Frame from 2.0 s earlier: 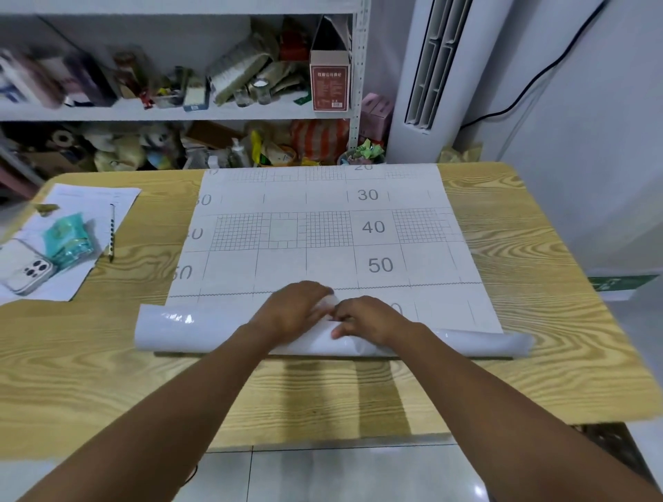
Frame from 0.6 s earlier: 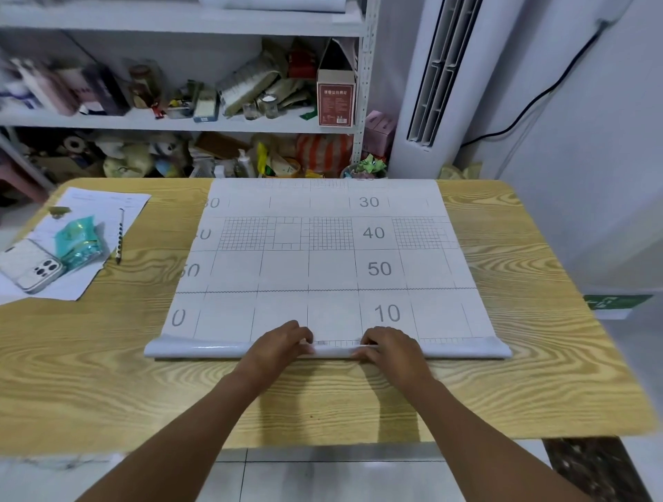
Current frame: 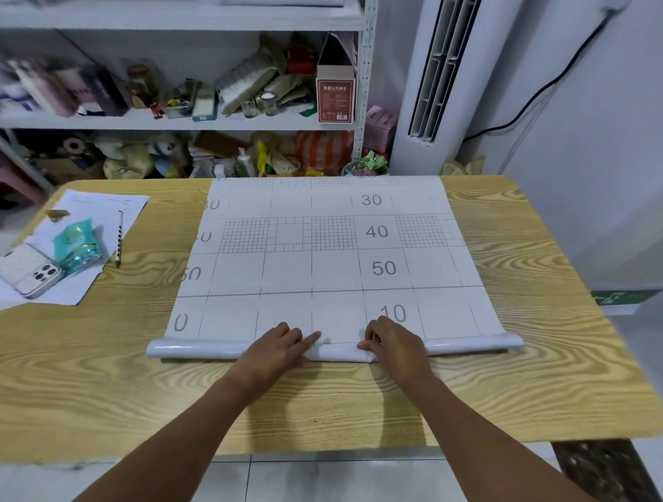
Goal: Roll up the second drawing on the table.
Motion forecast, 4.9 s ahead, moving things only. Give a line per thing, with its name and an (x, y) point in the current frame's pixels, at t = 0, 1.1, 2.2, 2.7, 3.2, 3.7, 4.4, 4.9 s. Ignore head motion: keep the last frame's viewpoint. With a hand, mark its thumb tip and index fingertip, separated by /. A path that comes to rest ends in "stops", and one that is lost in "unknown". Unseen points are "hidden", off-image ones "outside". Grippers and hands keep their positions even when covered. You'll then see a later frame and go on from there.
left hand: (301, 356)/(315, 332) (281, 364)/(296, 332) (299, 362)/(308, 338) (296, 358)/(315, 332) (290, 369)/(317, 337) (303, 353)/(322, 319) (268, 368)/(296, 341) (299, 349)/(304, 315)
right hand: (360, 338)/(369, 340) (363, 367)/(371, 346) (365, 345)/(371, 334) (376, 351)/(379, 342) (385, 347)/(369, 332) (372, 361)/(368, 341) (368, 360)/(365, 324) (377, 340)/(376, 327)

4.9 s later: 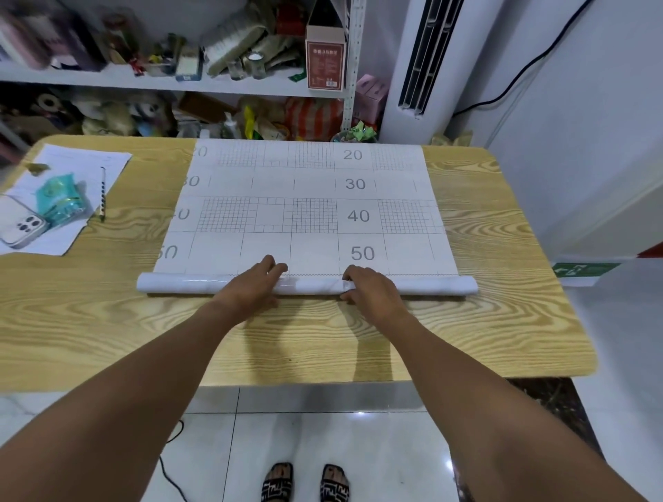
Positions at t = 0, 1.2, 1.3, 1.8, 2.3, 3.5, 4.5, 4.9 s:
white grid-printed drawing sheet: (308, 224) (305, 216) (304, 216) (304, 214) (303, 214) stops
left hand: (277, 298)/(283, 268) (265, 300)/(272, 274) (266, 297)/(273, 274) (267, 283)/(280, 264) (270, 293)/(276, 267) (267, 295)/(275, 270) (274, 288)/(285, 257) (273, 274)/(281, 261)
right hand: (348, 291)/(349, 281) (343, 271)/(342, 267) (344, 271)/(344, 268) (340, 282)/(344, 260) (343, 268)/(347, 262) (344, 268)/(343, 261) (342, 258)/(346, 251) (339, 269)/(342, 248)

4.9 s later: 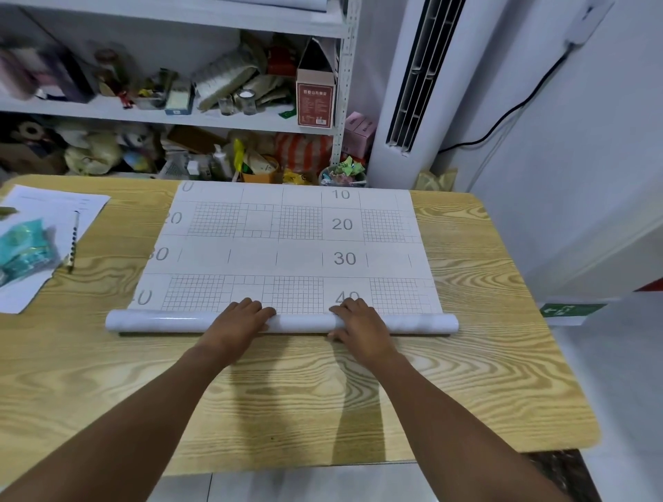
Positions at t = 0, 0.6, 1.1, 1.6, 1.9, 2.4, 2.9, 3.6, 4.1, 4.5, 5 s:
left hand: (256, 334)/(266, 319) (248, 352)/(260, 317) (267, 320)/(271, 309) (272, 329)/(276, 296) (270, 324)/(275, 308) (271, 316)/(274, 305) (269, 325)/(269, 306) (270, 332)/(270, 305) (266, 318)/(274, 302) (273, 332)/(271, 312) (267, 335)/(272, 308)

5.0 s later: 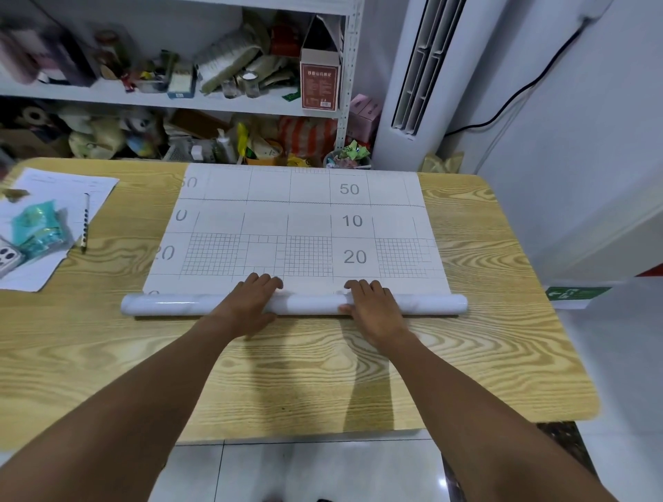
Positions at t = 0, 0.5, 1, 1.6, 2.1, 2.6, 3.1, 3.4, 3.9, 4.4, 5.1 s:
left hand: (276, 313)/(281, 287) (277, 303)/(281, 289) (274, 312)/(275, 293) (277, 314)/(279, 280) (273, 310)/(276, 294) (263, 303)/(278, 294) (272, 309)/(279, 277) (267, 298)/(272, 294) (276, 312)/(282, 280) (270, 293)/(279, 286) (273, 301)/(277, 276)
right hand: (340, 304)/(349, 285) (340, 305)/(347, 292) (342, 298)/(342, 290) (339, 304)/(339, 288) (339, 304)/(341, 296) (336, 316)/(342, 296) (338, 304)/(336, 289) (329, 316)/(340, 292) (337, 301)/(336, 285) (331, 306)/(339, 285) (339, 291)/(341, 283)

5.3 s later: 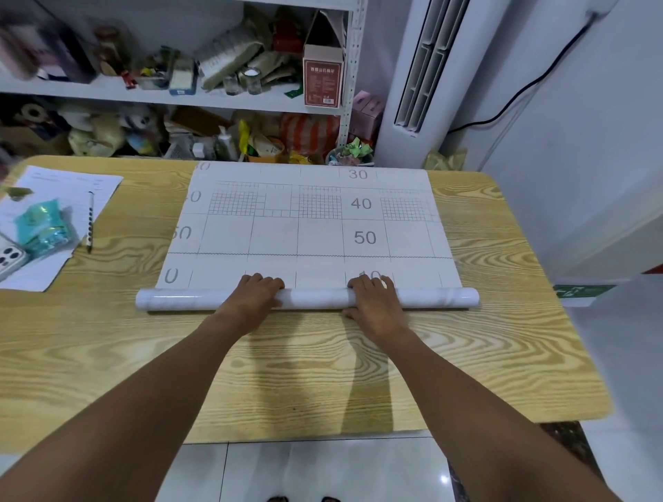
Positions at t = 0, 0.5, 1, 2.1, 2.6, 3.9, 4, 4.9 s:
white grid-printed drawing sheet: (310, 243) (309, 244) (308, 245) (312, 244) (310, 245) (315, 225) stops
left hand: (277, 295)/(281, 287) (280, 310)/(283, 278) (271, 300)/(277, 284) (281, 310)/(279, 290) (274, 300)/(282, 281) (274, 298)/(274, 290) (273, 299)/(272, 294) (278, 307)/(274, 295)
right hand: (346, 310)/(353, 287) (351, 308)/(352, 290) (349, 301)/(353, 291) (354, 295)/(356, 286) (345, 312)/(350, 285) (348, 309)/(357, 295) (350, 305)/(358, 293) (343, 314)/(351, 293)

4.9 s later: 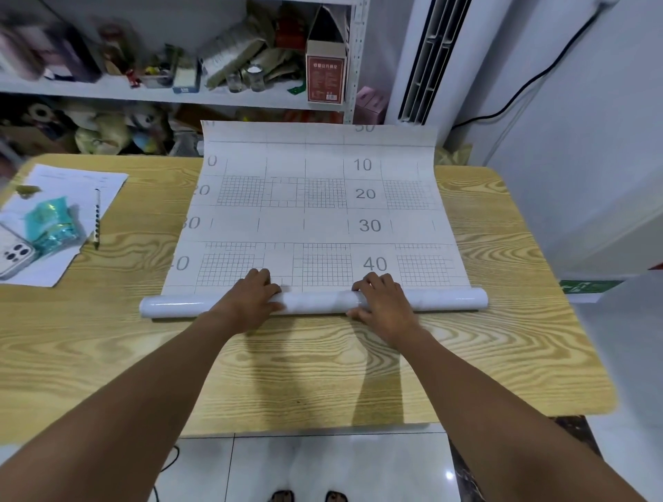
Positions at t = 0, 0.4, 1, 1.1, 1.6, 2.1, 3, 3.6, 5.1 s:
white grid-printed drawing sheet: (316, 225) (318, 224) (319, 231) (320, 232) (320, 238) (319, 237) (318, 239) (316, 243) (315, 246)
left hand: (281, 302)/(278, 290) (288, 304)/(285, 276) (283, 304)/(279, 289) (283, 303)/(282, 285) (283, 320)/(285, 292) (276, 301)/(280, 284) (274, 299)/(274, 286) (274, 312)/(277, 278) (272, 301)/(271, 283)
right hand: (347, 309)/(354, 288) (351, 299)/(351, 287) (347, 316)/(352, 288) (350, 315)/(354, 291) (353, 306)/(355, 295) (347, 314)/(354, 286) (348, 296)/(350, 275) (352, 302)/(356, 287) (348, 301)/(349, 278)

